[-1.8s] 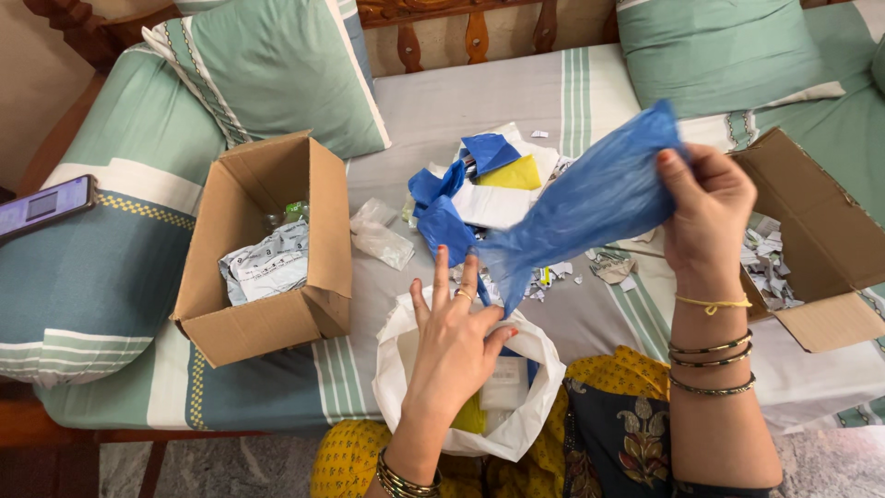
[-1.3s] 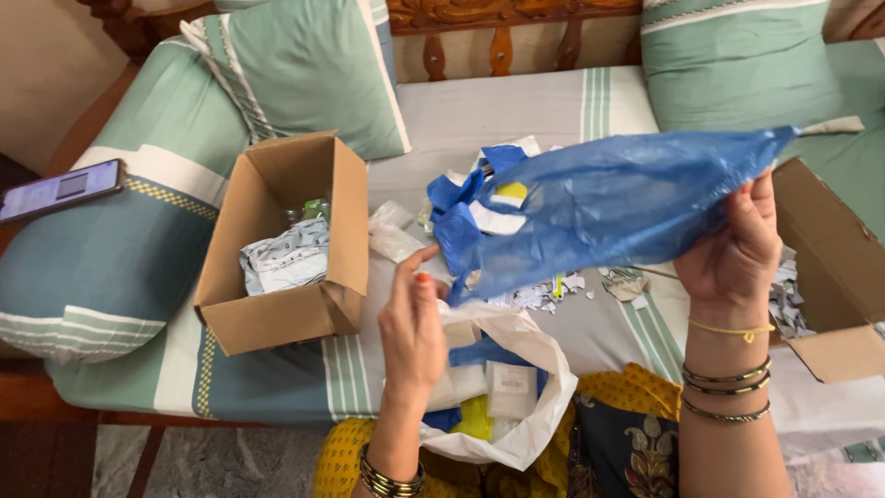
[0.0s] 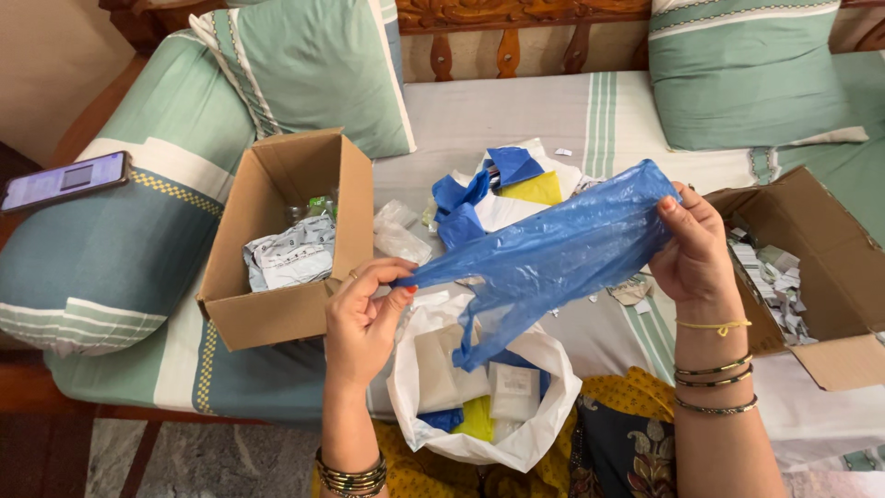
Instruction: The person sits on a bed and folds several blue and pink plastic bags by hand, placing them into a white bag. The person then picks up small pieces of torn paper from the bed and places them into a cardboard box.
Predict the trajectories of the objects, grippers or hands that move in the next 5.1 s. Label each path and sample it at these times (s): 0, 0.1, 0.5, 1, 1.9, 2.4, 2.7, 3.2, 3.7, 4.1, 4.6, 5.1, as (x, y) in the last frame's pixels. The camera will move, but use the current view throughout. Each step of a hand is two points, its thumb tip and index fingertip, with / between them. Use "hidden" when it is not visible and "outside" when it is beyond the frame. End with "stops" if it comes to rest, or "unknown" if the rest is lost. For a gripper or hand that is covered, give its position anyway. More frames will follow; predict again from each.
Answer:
translucent blue plastic bag: (546, 256) (550, 259) (554, 253) (576, 323) (569, 332) (529, 274) (513, 266) (510, 298) (338, 329) (490, 338) (509, 322) (517, 326)
left hand: (408, 284)/(409, 277) (411, 287)/(412, 278) (412, 295)/(405, 283) (440, 391)/(433, 360) (402, 397)/(395, 353) (401, 333)/(394, 301) (423, 297)/(405, 265) (405, 265)/(397, 249) (425, 326)/(393, 318) (506, 348)/(497, 342) (512, 366)/(505, 317) (535, 387)/(498, 315)
right hand: (665, 200)/(654, 190) (668, 199)/(646, 188) (670, 193)/(663, 192) (706, 223)/(704, 222) (695, 245)/(695, 243) (650, 248)/(656, 242) (625, 262)/(623, 261) (639, 272)/(626, 273) (593, 290)/(600, 281) (522, 366)/(519, 336) (518, 356)/(527, 342) (528, 350)/(532, 334)

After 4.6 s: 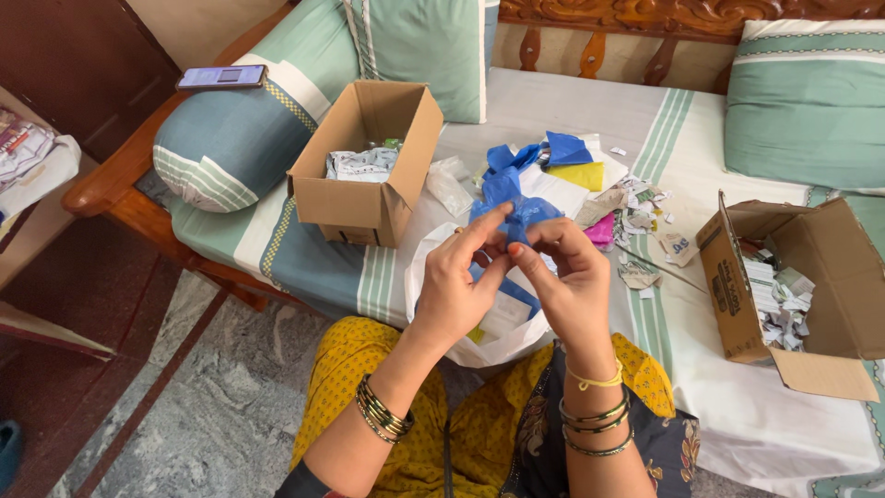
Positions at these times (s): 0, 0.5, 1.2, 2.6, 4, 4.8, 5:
translucent blue plastic bag: (514, 219) (519, 223) (504, 224) (501, 234) (439, 260) (525, 251) (521, 258)
left hand: (508, 255)/(510, 204) (520, 264)/(505, 196) (520, 272)/(505, 201) (519, 260)/(509, 254) (321, 196)/(331, 193) (378, 213)/(381, 217) (395, 220)/(394, 223)
right hand: (515, 251)/(525, 242) (526, 254)/(531, 243) (530, 259)/(542, 216) (532, 253)/(537, 245) (550, 252)/(542, 241) (627, 214)/(625, 224) (616, 219)/(615, 232)

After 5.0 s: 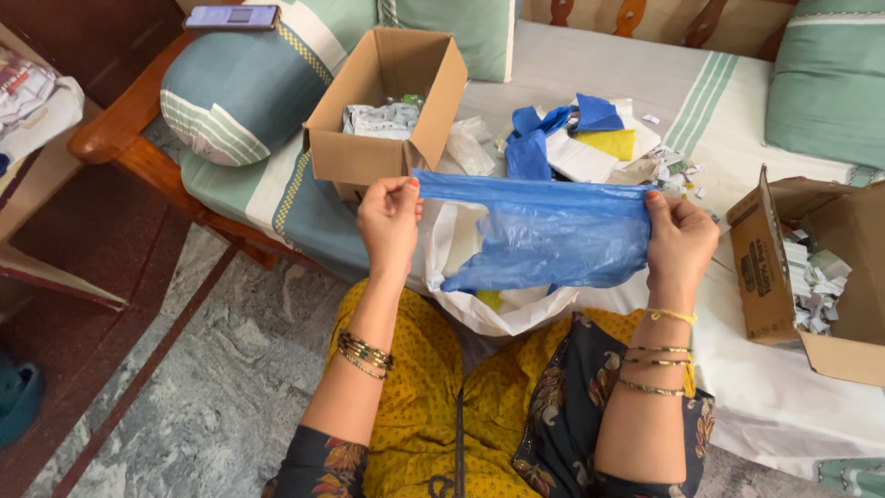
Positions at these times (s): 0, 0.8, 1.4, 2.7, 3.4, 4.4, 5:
translucent blue plastic bag: (546, 228) (553, 226) (568, 225) (549, 219) (533, 223) (533, 218) (546, 218)
left hand: (414, 181)/(413, 184) (418, 188)/(410, 187) (457, 268)/(451, 260) (451, 274)/(447, 265) (483, 282)/(476, 265) (500, 279)/(504, 275) (516, 284)/(518, 284)
right hand: (653, 191)/(650, 205) (653, 193)/(644, 208) (668, 193)/(660, 211) (657, 220)/(663, 224) (637, 223)/(648, 212) (543, 276)/(534, 294) (548, 269)/(543, 264)

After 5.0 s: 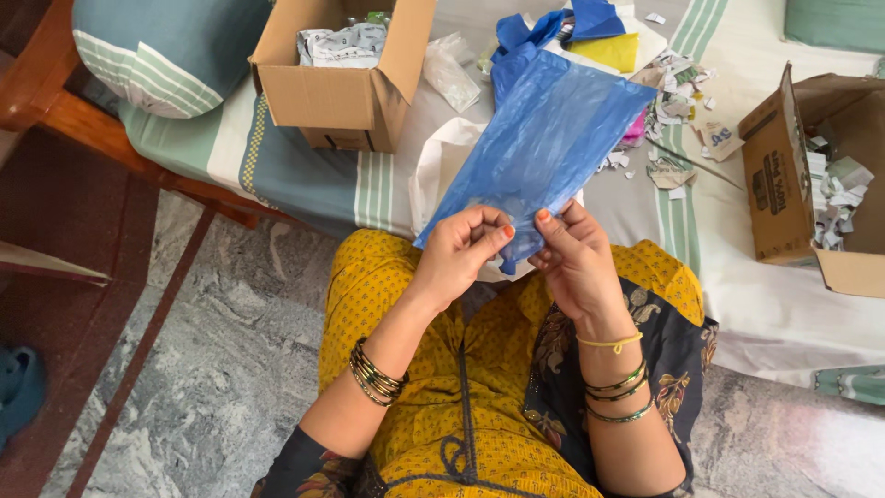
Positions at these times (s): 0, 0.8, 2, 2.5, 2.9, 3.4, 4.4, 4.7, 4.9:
translucent blue plastic bag: (539, 152) (533, 151) (535, 163) (542, 161) (543, 161) (581, 180) (578, 190) (571, 189) (570, 188)
left hand: (509, 231)/(512, 231) (501, 217)/(504, 218) (521, 246)/(522, 216) (520, 243)/(515, 203) (521, 244)/(525, 205) (525, 247)/(526, 200) (530, 250)/(524, 238) (514, 243)/(507, 235) (510, 242)/(495, 250)
right hand: (545, 212)/(539, 207) (537, 232)/(535, 216) (546, 222)/(550, 201) (534, 256)/(543, 228) (539, 242)/(544, 219) (546, 241)/(549, 230) (557, 229)/(561, 225) (569, 225)/(574, 218) (555, 233)/(573, 229)

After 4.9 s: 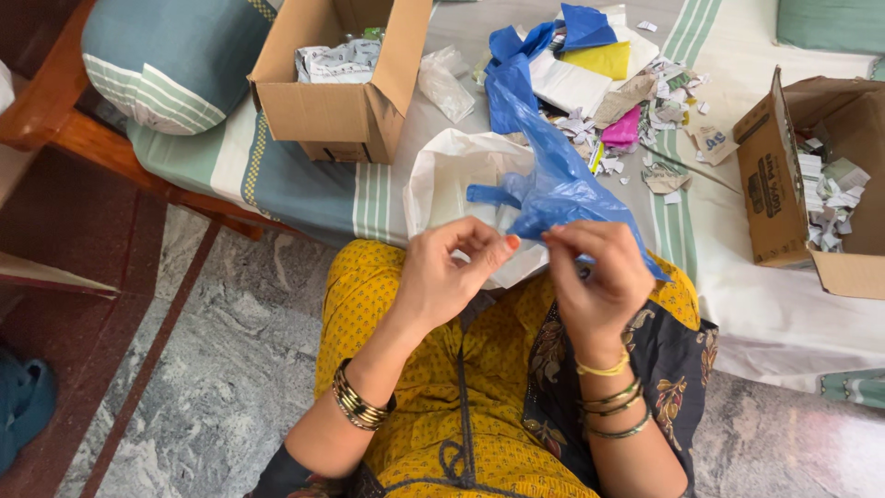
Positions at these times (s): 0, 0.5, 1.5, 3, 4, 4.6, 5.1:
translucent blue plastic bag: (564, 194) (560, 197) (565, 221) (558, 231) (566, 231) (577, 209) (606, 228)
left hand: (508, 247)/(494, 255) (469, 228)/(474, 230) (408, 224)/(416, 235) (415, 239)/(405, 239) (413, 243)/(422, 223) (425, 198)/(421, 190) (458, 210)/(466, 194)
right hand: (552, 237)/(567, 232) (610, 231)/(623, 221) (661, 276)/(705, 261) (663, 276)/(690, 260) (662, 306)/(657, 272) (662, 291)/(653, 289) (673, 304)/(666, 297)

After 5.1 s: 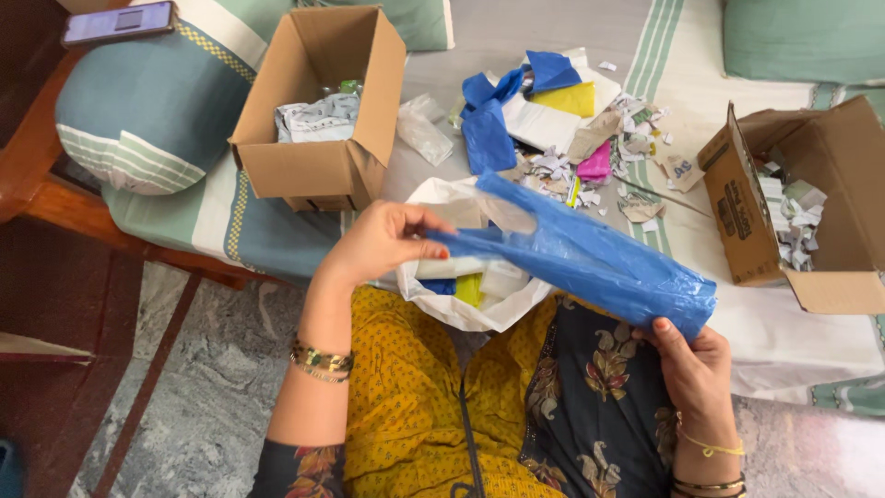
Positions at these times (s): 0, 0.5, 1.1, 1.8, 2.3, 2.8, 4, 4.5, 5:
translucent blue plastic bag: (588, 259) (596, 366) (586, 361) (585, 342) (568, 262) (525, 243) (504, 196) (502, 206) (464, 174)
left hand: (445, 254)/(452, 237) (464, 373)/(467, 365) (467, 323)/(468, 314) (460, 303)/(456, 305) (414, 275)/(402, 235) (417, 347)/(408, 286) (498, 184)/(498, 181) (496, 186)/(476, 124) (457, 172)/(448, 105)
right hand: (659, 324)/(652, 318) (692, 414)/(680, 407) (695, 400)/(685, 383) (705, 354)/(703, 349) (706, 224)/(739, 215) (603, 148)/(627, 128) (529, 201)/(525, 174) (511, 235)/(502, 189) (512, 270)/(496, 241)

